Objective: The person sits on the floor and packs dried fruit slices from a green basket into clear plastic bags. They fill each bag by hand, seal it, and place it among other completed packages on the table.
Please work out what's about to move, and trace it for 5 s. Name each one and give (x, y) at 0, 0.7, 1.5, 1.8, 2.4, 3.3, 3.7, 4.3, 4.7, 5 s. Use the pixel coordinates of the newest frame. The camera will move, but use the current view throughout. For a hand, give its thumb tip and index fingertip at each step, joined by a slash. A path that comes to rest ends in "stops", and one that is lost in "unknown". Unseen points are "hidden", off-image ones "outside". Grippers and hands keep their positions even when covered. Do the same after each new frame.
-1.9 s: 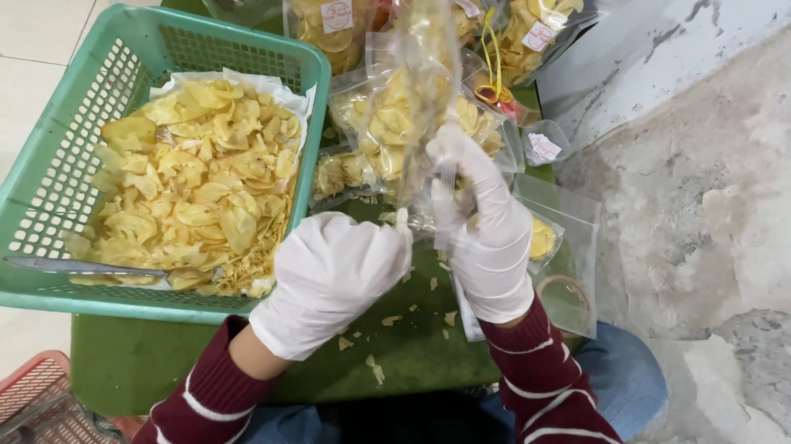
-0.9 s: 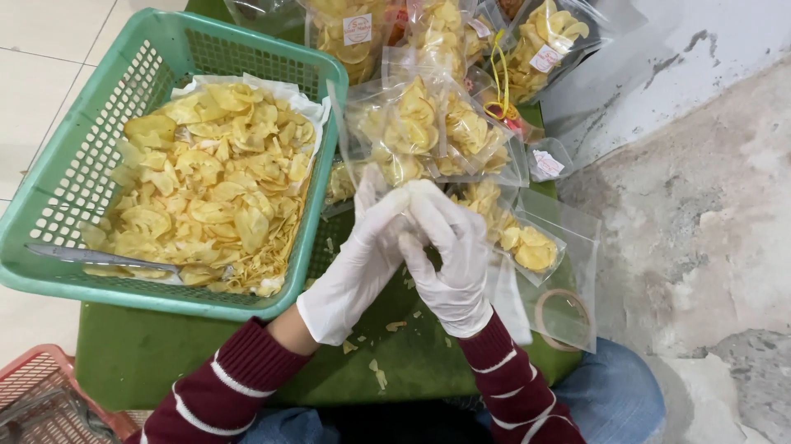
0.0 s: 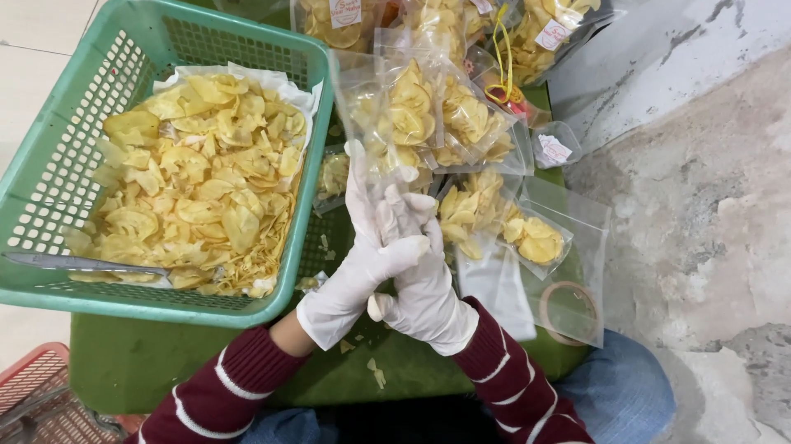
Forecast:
clear plastic zip bag: (374, 148) (357, 173) (387, 169) (365, 169) (376, 172) (368, 186) (391, 179) (362, 190) (384, 192) (391, 197)
left hand: (424, 241)/(353, 146) (421, 221)/(370, 146) (434, 234)/(381, 160) (416, 208)/(382, 166) (430, 222)/(378, 166) (416, 199)/(370, 157) (435, 234)/(411, 189) (393, 188)/(375, 181) (401, 197)/(383, 193) (402, 195)/(388, 189)
right hand: (401, 271)/(377, 239) (365, 314)/(387, 198) (369, 286)/(391, 196) (360, 297)/(387, 197) (346, 295)/(369, 204) (379, 228)/(450, 171) (408, 213)/(427, 183) (388, 247)/(423, 176) (382, 278)/(366, 222) (381, 249)/(363, 222)

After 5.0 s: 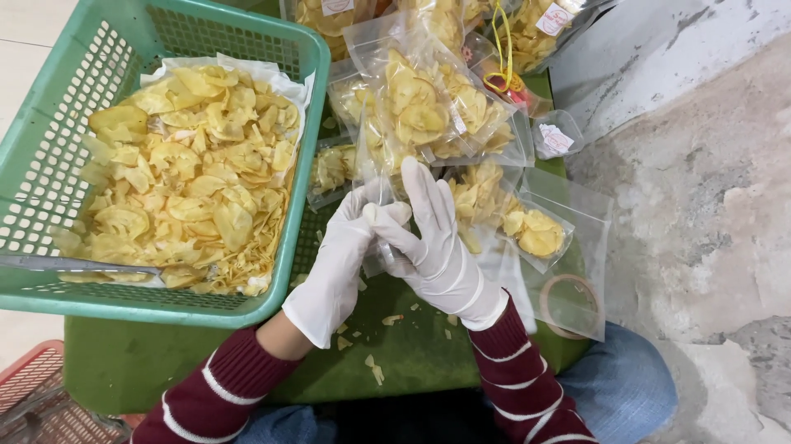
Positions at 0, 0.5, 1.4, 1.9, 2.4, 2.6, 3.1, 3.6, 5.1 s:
clear plastic zip bag: (386, 191) (391, 203) (459, 234) (443, 234) (435, 226) (417, 233) (404, 239) (422, 232) (411, 238)
left hand: (397, 189)/(383, 183) (394, 189)/(394, 181) (461, 273)/(411, 168) (436, 256)/(419, 196) (431, 270)/(364, 162) (328, 242)/(239, 123) (182, 235)/(151, 142) (219, 265)/(202, 206) (280, 173)/(299, 165)
right hand: (376, 245)/(356, 217) (379, 238)/(364, 217) (482, 283)/(488, 170) (435, 285)/(461, 173) (489, 255)/(509, 159) (483, 266)/(505, 155) (446, 251)/(466, 159) (446, 243)/(470, 152) (386, 263)/(420, 178)

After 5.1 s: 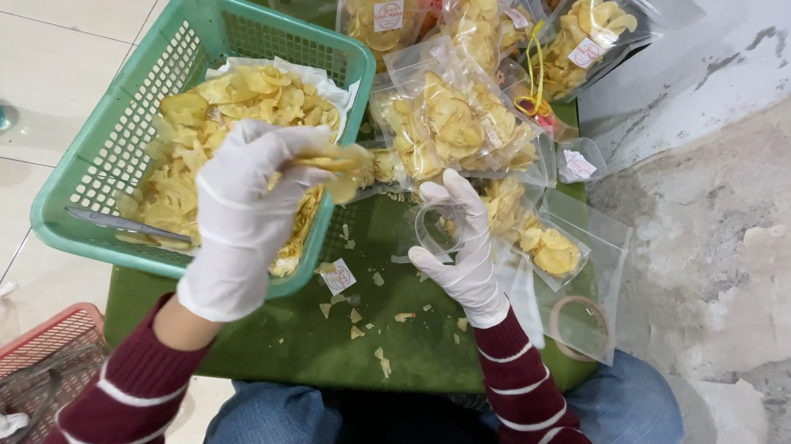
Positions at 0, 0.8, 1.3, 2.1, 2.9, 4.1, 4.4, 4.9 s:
clear plastic zip bag: (436, 231) (433, 240) (434, 240) (445, 247) (439, 235) (446, 232) stops
handful of yellow dried slices: (334, 166) (436, 228) (436, 236) hidden hidden hidden hidden hidden
left hand: (334, 154)/(351, 148) (416, 209)/(437, 200) (449, 210)/(406, 240) (455, 241)/(486, 213) (347, 222)/(362, 203) (342, 222)/(351, 216) (343, 239)/(349, 232) (364, 213)/(371, 224)
right hand: (410, 251)/(450, 177) (406, 261)/(442, 197) (407, 256)/(447, 188) (416, 249)/(447, 194) (413, 251)/(459, 178) (422, 244)/(467, 176) stops

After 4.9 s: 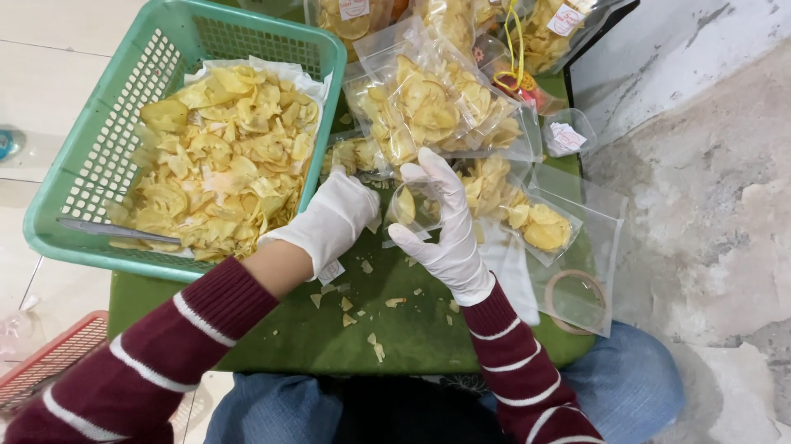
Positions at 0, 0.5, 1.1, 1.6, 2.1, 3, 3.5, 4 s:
clear plastic zip bag: (414, 210) (418, 208) (417, 205) (418, 207) (423, 210) (433, 221) (419, 214) (426, 218)
single yellow dried slice: (373, 223) hidden hidden hidden (395, 134) hidden hidden hidden
left hand: (348, 202)/(355, 212) (363, 203)/(361, 208) (367, 215)/(368, 219) (361, 199)/(363, 199) (376, 144)/(393, 130) (408, 197)/(440, 185) (403, 192)/(435, 172) (406, 200)/(409, 202)

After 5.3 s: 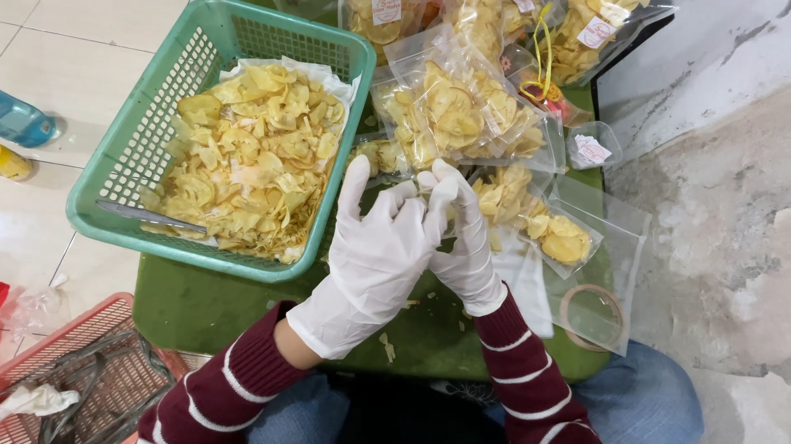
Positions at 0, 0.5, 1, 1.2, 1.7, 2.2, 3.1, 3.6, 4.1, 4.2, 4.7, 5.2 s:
clear plastic zip bag: (445, 220) (449, 213) (439, 217) (436, 215) (431, 216) (425, 214) (425, 217) (425, 219) (428, 218) (428, 219) (438, 226) (434, 227)
handful of yellow dried slices: hidden hidden hidden hidden hidden hidden (251, 202) (262, 202) (351, 153) (406, 157) (459, 177) (450, 198)
left hand: (417, 186)/(442, 174) (438, 212)/(455, 198) (337, 136)/(329, 93) (258, 126)/(231, 83) (228, 158)/(236, 147) (208, 205)/(200, 171) (249, 228)/(258, 183) (260, 218)/(263, 193) (371, 168)/(365, 131) (427, 174)/(422, 133) (475, 187)/(481, 146) (471, 209)/(481, 180)
right hand: (407, 239)/(447, 171) (417, 222)/(447, 177) (418, 231)/(461, 162) (419, 232)/(456, 163) (411, 227)/(450, 155) (410, 226)/(447, 156) (410, 227)/(445, 159) (410, 226)/(445, 159) (406, 229)/(441, 164) (405, 232)/(442, 168) (406, 234)/(445, 176) (396, 243)/(442, 189)

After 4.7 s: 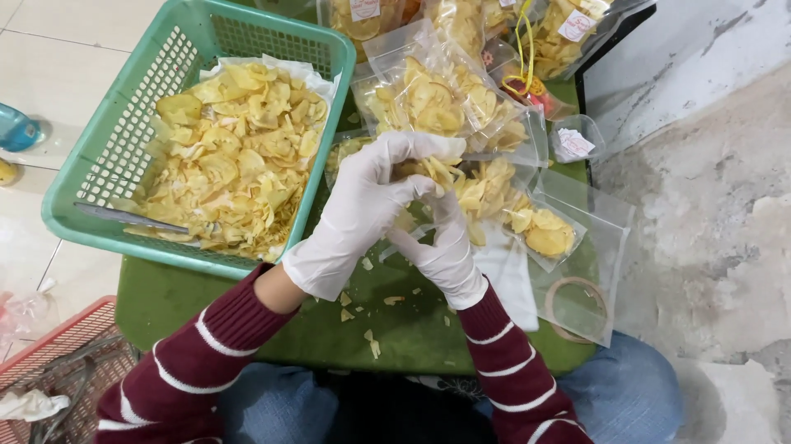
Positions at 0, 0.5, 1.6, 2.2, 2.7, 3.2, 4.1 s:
clear plastic zip bag: (417, 222) (414, 224) (424, 226) (421, 222) (420, 212) (381, 181) (368, 180)
handful of yellow dried slices: (430, 173) (422, 194) (429, 216) (416, 223) hidden hidden hidden
left hand: (446, 183)/(450, 142) (443, 205)/(451, 175) (417, 221)/(423, 208) (414, 192)/(431, 178) (429, 231)/(406, 129) (408, 203)/(370, 116) (405, 198)/(358, 120)
right hand: (384, 231)/(422, 173) (377, 240)/(422, 185) (387, 220)/(412, 170) (388, 221)/(409, 155) (426, 211)/(455, 148) (438, 180)/(462, 153) (435, 191)/(446, 187)

